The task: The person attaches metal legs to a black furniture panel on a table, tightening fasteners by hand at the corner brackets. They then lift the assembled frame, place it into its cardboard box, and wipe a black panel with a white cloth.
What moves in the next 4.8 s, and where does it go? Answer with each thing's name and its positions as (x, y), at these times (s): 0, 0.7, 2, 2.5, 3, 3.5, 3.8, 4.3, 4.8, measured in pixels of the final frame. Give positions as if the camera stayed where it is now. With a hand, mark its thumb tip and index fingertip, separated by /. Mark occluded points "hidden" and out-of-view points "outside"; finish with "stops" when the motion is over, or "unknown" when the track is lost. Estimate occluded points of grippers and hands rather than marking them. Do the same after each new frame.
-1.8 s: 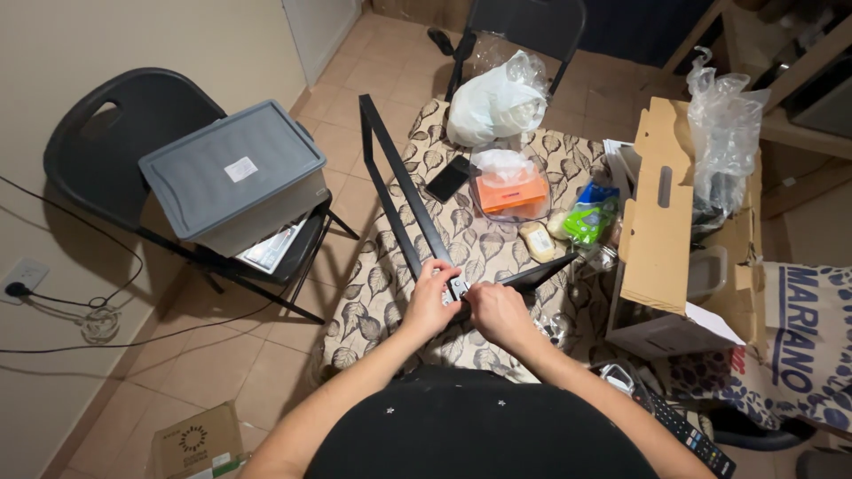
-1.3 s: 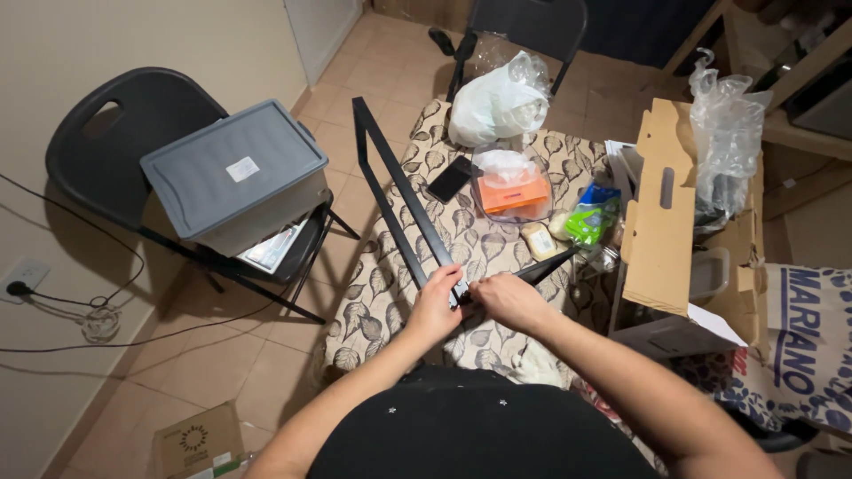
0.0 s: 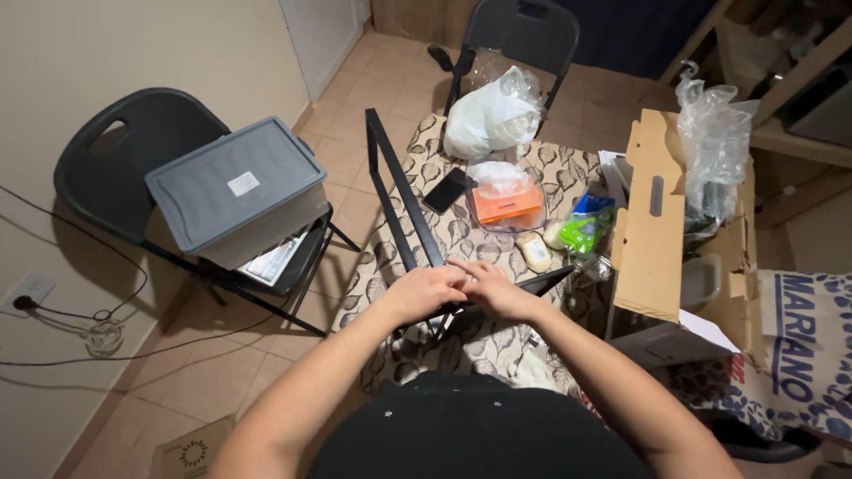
left hand: (452, 291)/(458, 299) (460, 306)/(458, 299) (431, 266)/(425, 264) (451, 293)/(456, 289) (454, 297)/(450, 292) (442, 290)/(445, 257) (435, 289)/(439, 268) (457, 300)/(454, 297) (450, 296)/(438, 278)
right hand: (468, 300)/(463, 297) (475, 298)/(475, 292) (452, 308)/(447, 308) (481, 306)/(470, 307) (490, 292)/(483, 290) (456, 298)/(455, 295) (459, 308)/(456, 309) (491, 296)/(485, 296) (456, 293)/(456, 290)

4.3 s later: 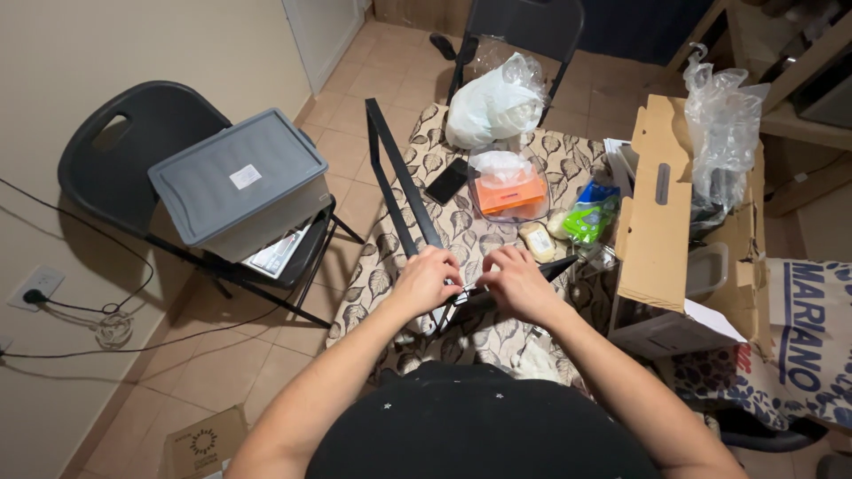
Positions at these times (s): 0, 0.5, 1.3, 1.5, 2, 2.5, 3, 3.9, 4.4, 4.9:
left hand: (460, 293)/(456, 289) (452, 288)/(440, 271) (445, 300)/(441, 295) (449, 298)/(445, 289) (452, 296)/(451, 291) (437, 290)/(438, 285) (470, 303)/(454, 305) (437, 285)/(439, 273) (448, 312)/(441, 310) (451, 306)/(439, 300)
right hand: (493, 288)/(487, 289) (458, 285)/(459, 283) (462, 297)/(459, 286) (467, 290)/(467, 289) (463, 289)/(471, 290) (459, 289)/(459, 289) (471, 297)/(471, 303) (464, 294)/(459, 295) (465, 297)/(463, 297) (474, 291)/(472, 291)

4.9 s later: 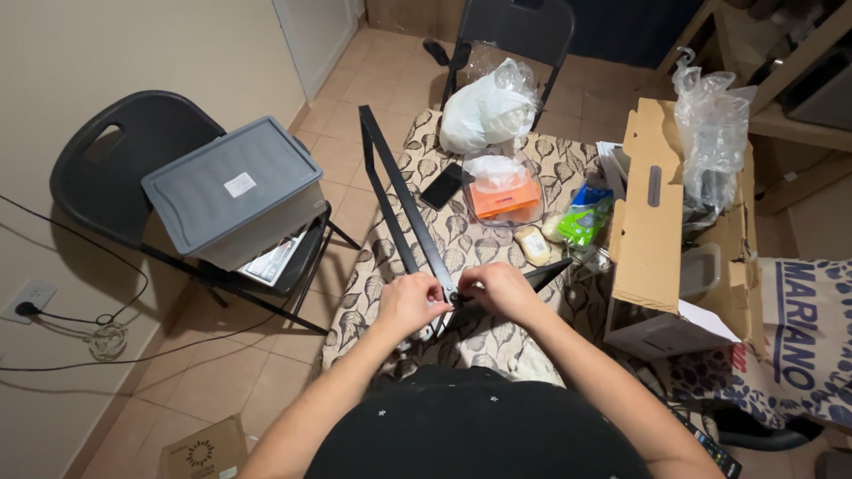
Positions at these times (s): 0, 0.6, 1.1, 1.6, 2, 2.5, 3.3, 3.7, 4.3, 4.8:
left hand: (446, 309)/(435, 304) (425, 287)/(420, 285) (432, 296)/(433, 293) (452, 300)/(450, 297) (448, 297)/(447, 292) (433, 316)/(426, 311) (449, 299)/(452, 295) (450, 302)/(446, 292) (461, 294)/(460, 283) (520, 358)/(521, 348)
right hand: (469, 294)/(468, 294) (443, 297)/(438, 296) (475, 310)/(471, 312) (475, 293)/(469, 294) (461, 294)/(463, 291) (442, 297)/(439, 295) (471, 297)/(469, 296) (466, 287)/(459, 286) (474, 285)/(469, 279) (579, 370)/(578, 359)

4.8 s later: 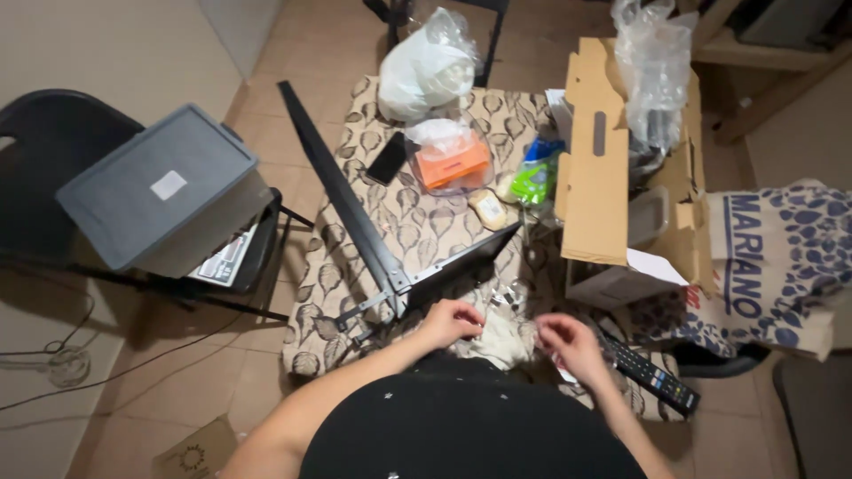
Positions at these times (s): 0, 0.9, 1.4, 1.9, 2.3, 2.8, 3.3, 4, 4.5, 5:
left hand: (481, 334)/(481, 324) (451, 347)/(449, 340) (394, 330)/(396, 325) (364, 307)/(366, 303) (392, 275)/(403, 264) (390, 281)/(402, 264) (395, 279)/(403, 264) (402, 279)/(399, 269) (377, 277)/(373, 250) (369, 278)/(373, 275)
right hand: (536, 339)/(534, 328) (537, 341)/(531, 329) (404, 282)/(400, 275) (408, 275)/(400, 275) (405, 282)/(397, 277) (407, 272)/(406, 275) (418, 264)/(404, 260) (408, 264)/(421, 269) (388, 272)/(382, 255) (390, 291)/(391, 294)

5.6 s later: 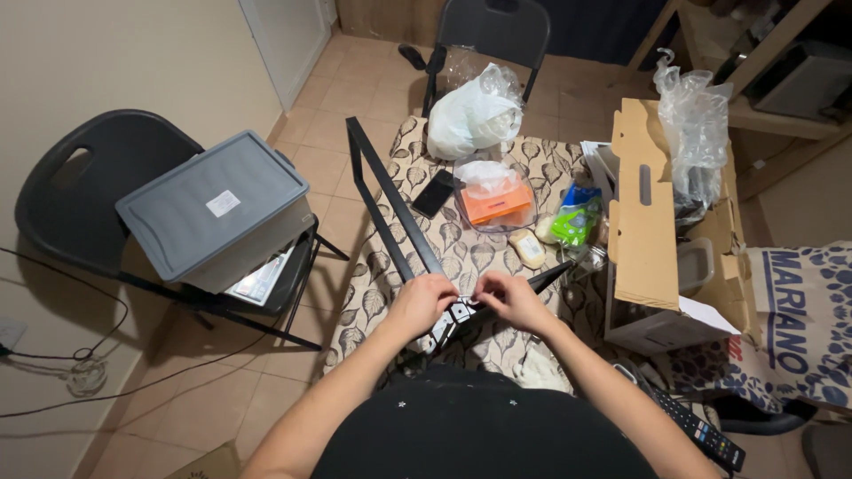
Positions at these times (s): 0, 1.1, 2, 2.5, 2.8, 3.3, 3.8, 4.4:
left hand: (455, 298)/(455, 297) (466, 317)/(448, 323) (419, 303)/(420, 294) (420, 316)/(419, 298) (422, 309)/(417, 296) (417, 293)/(416, 282) (431, 309)/(420, 287) (421, 301)/(417, 293)
right hand: (476, 300)/(473, 294) (465, 307)/(465, 305) (446, 298)/(443, 302) (483, 293)/(473, 295) (450, 290)/(453, 289) (473, 306)/(457, 309) (475, 284)/(474, 286) (454, 287)/(458, 289)

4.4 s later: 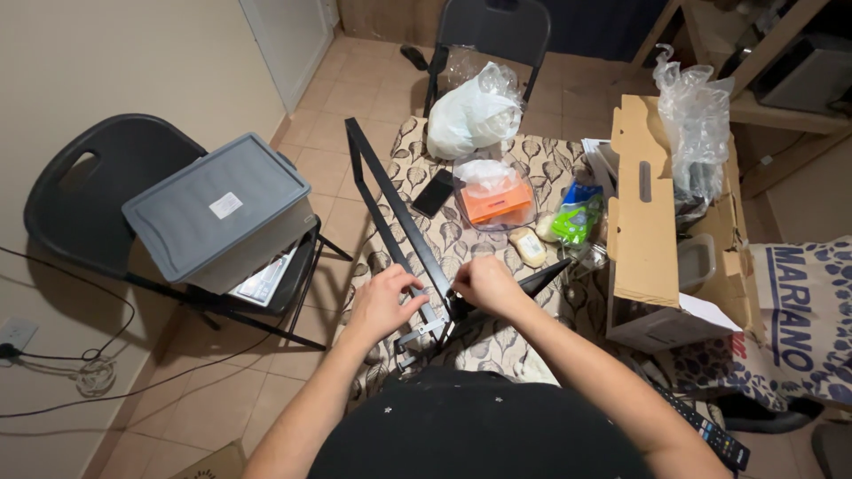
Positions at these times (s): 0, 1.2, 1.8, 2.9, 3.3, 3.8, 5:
left hand: (424, 301)/(419, 293) (439, 304)/(440, 298) (419, 294)/(420, 289) (435, 304)/(430, 302) (414, 306)/(410, 302) (439, 316)/(434, 318) (459, 294)/(447, 292)
right hand: (456, 287)/(460, 288) (466, 292)/(463, 292) (454, 305)/(450, 307) (442, 295)/(439, 292) (461, 304)/(456, 309) (466, 296)/(464, 293) (493, 287)/(492, 275)

